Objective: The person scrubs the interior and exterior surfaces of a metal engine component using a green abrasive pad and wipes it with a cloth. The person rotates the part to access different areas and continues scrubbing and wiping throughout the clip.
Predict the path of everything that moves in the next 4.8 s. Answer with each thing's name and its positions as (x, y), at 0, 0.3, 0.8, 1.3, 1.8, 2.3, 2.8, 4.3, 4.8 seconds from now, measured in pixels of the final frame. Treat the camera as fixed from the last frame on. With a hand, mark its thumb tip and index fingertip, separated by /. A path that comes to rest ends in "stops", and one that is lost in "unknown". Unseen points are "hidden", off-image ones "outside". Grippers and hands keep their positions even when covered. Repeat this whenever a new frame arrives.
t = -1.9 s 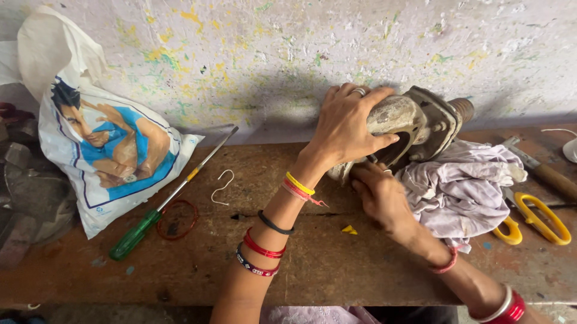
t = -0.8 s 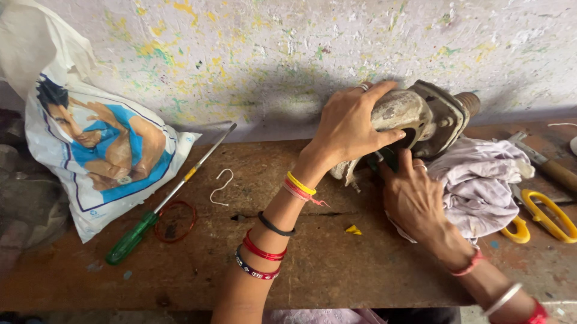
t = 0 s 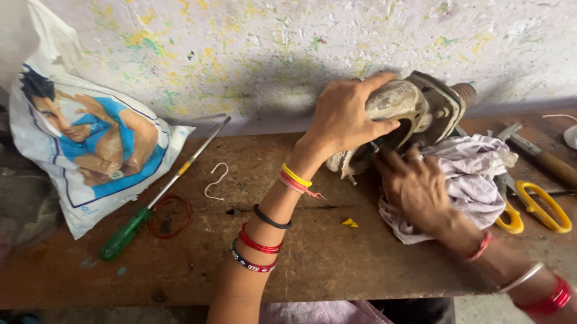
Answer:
green abrasive pad: (371, 160) (367, 162) (373, 155) (359, 161) (357, 167) (372, 157) hidden (373, 158) (357, 166)
right hand: (384, 182)/(370, 157) (384, 188)/(366, 163) (389, 185)/(379, 162) (378, 187)/(362, 159) (386, 188)/(365, 164) (389, 181)/(379, 160) (380, 181)/(366, 159) (383, 176)/(377, 163) (364, 176)/(357, 160)

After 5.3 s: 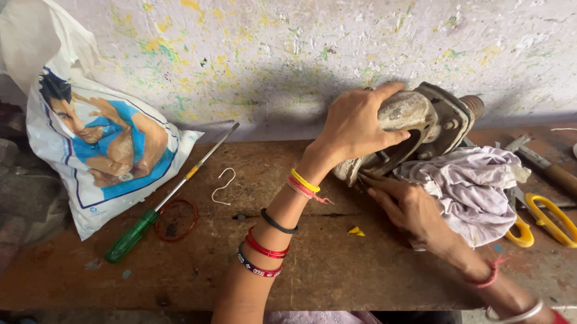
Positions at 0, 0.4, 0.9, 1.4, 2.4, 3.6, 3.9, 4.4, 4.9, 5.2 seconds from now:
green abrasive pad: (363, 178) (368, 179) (374, 176) (381, 165) hidden hidden hidden (398, 234) (397, 252) (397, 252)
pale lilac cloth: (469, 192) (469, 192) (469, 192) (469, 192) (469, 192) (469, 192) (469, 192) (469, 192) (449, 173) (403, 185)
right hand: (370, 189)/(364, 172) (369, 187)/(362, 169) (387, 193)/(380, 172) (389, 187)/(389, 174) (383, 179)/(386, 170) (368, 184)/(360, 175) (383, 186)/(374, 171) (385, 230)/(382, 205) (462, 159)/(473, 152) (381, 157)/(375, 153)

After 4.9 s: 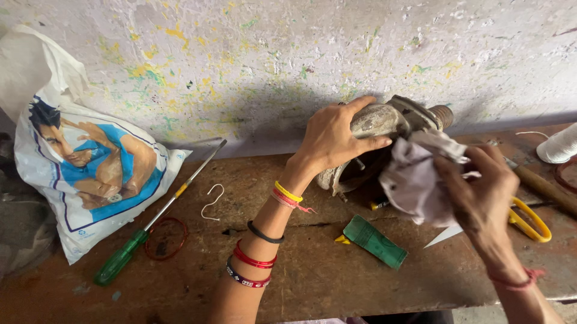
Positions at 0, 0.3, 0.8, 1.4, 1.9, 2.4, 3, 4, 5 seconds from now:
metal engine housing: (386, 133) (396, 133) (381, 121) (390, 128) (386, 121) (392, 131) (389, 125) (392, 137) (415, 110)
pale lilac cloth: (424, 177) (383, 191) (425, 146) (396, 174) (402, 159) (387, 191) (403, 196) (398, 199) (427, 151)
left hand: (387, 146)/(372, 100) (389, 141)/(373, 100) (380, 137)/(367, 95) (378, 129)/(362, 97) (380, 128)/(368, 96) (385, 135)/(373, 100) (382, 131)/(369, 99) (373, 119)/(364, 98) (345, 119)/(331, 60)
right hand: (438, 164)/(449, 157) (365, 166)/(359, 163) (373, 183)/(362, 172) (360, 187)/(348, 180) (392, 178)/(392, 174) (396, 193)/(381, 177) (394, 171)/(387, 155) (406, 194)/(388, 171) (364, 136)/(358, 115)

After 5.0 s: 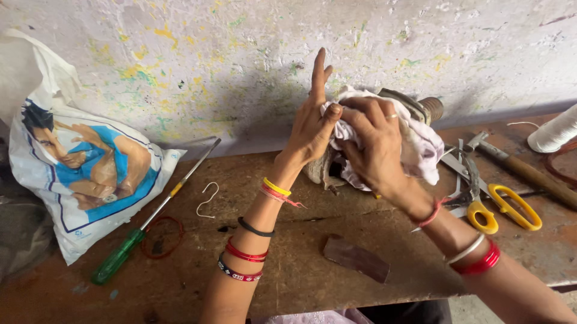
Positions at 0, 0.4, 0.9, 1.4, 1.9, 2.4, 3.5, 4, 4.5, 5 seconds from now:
metal engine housing: (397, 101) (345, 140) (357, 132) (383, 118) (379, 116) (369, 106) (363, 113) (379, 116) stops
pale lilac cloth: (404, 140) (378, 144) (387, 152) (339, 165) (337, 166) (373, 146) (388, 171) (341, 192) (341, 190) (361, 205)
left hand: (327, 112)/(314, 55) (332, 108)/(333, 57) (323, 96)/(359, 73) (356, 117)/(355, 88) (355, 117)/(352, 84) (353, 118)/(351, 87) (351, 113)/(347, 82) (352, 116)/(349, 82) (357, 120)/(352, 86) (358, 123)/(356, 88)
right hand: (349, 129)/(341, 108) (391, 111)/(382, 92) (400, 101)/(390, 83) (341, 166)/(338, 141) (341, 147)/(347, 137) (347, 153)/(347, 155) (395, 156)/(394, 135) (335, 168)/(331, 136) (343, 152)/(344, 141) (362, 161)/(360, 157)

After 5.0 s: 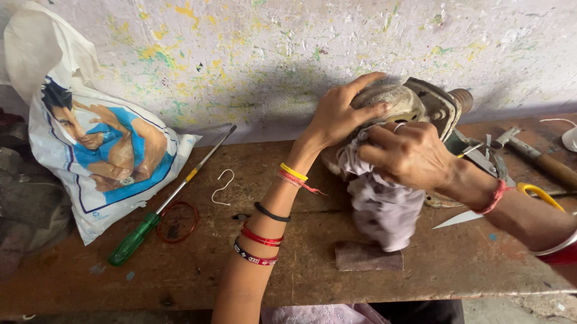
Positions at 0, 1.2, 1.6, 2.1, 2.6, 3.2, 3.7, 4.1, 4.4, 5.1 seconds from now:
metal engine housing: (405, 107) (408, 113) (405, 116) (390, 111) (401, 119) (408, 110) (407, 111) (408, 111) (400, 123) (400, 119)
pale lilac cloth: (381, 198) (375, 191) (375, 193) (399, 182) (383, 197) (392, 185) (390, 193) (384, 188) (413, 194) (473, 182)
left hand: (385, 113)/(383, 76) (392, 114)/(389, 76) (390, 115)/(387, 76) (393, 113)/(389, 83) (392, 118)/(392, 84) (390, 114)/(387, 84) (390, 115)/(388, 85) (391, 114)/(390, 84) (389, 115)/(388, 84) (384, 100)/(378, 67)
right hand: (386, 153)/(384, 148) (374, 159)/(382, 144) (374, 157)/(383, 152) (432, 132)/(436, 109) (391, 182)/(391, 166) (360, 162)/(368, 143) (371, 160)/(378, 151) (368, 147)/(379, 139) (424, 148)/(431, 132) (369, 283)/(355, 248)

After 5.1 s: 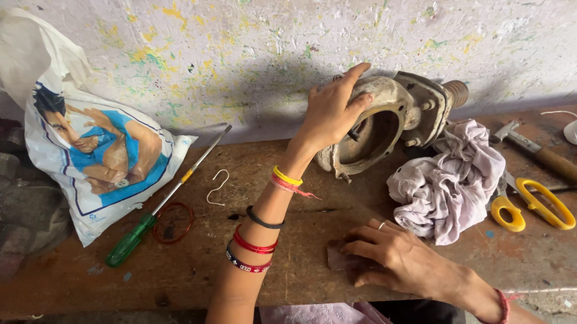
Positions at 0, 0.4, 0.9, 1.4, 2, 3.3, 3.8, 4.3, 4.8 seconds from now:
metal engine housing: (389, 117) (386, 116) (383, 116) (378, 117) (372, 115) (383, 114) stops
green abrasive pad: (347, 257) (375, 237) (364, 240) (406, 131) (394, 103) (401, 113) (399, 112) (400, 103) (399, 102)
left hand: (373, 98)/(366, 65) (374, 104)/(359, 68) (369, 103)/(351, 68) stops
right hand: (360, 281)/(346, 247) (381, 216)/(368, 201) (386, 268)/(369, 239) (406, 160)/(406, 147) (396, 115)/(394, 84) (391, 141)/(402, 96) (389, 140)/(406, 100) (403, 142)/(407, 100) (401, 146)/(404, 107)

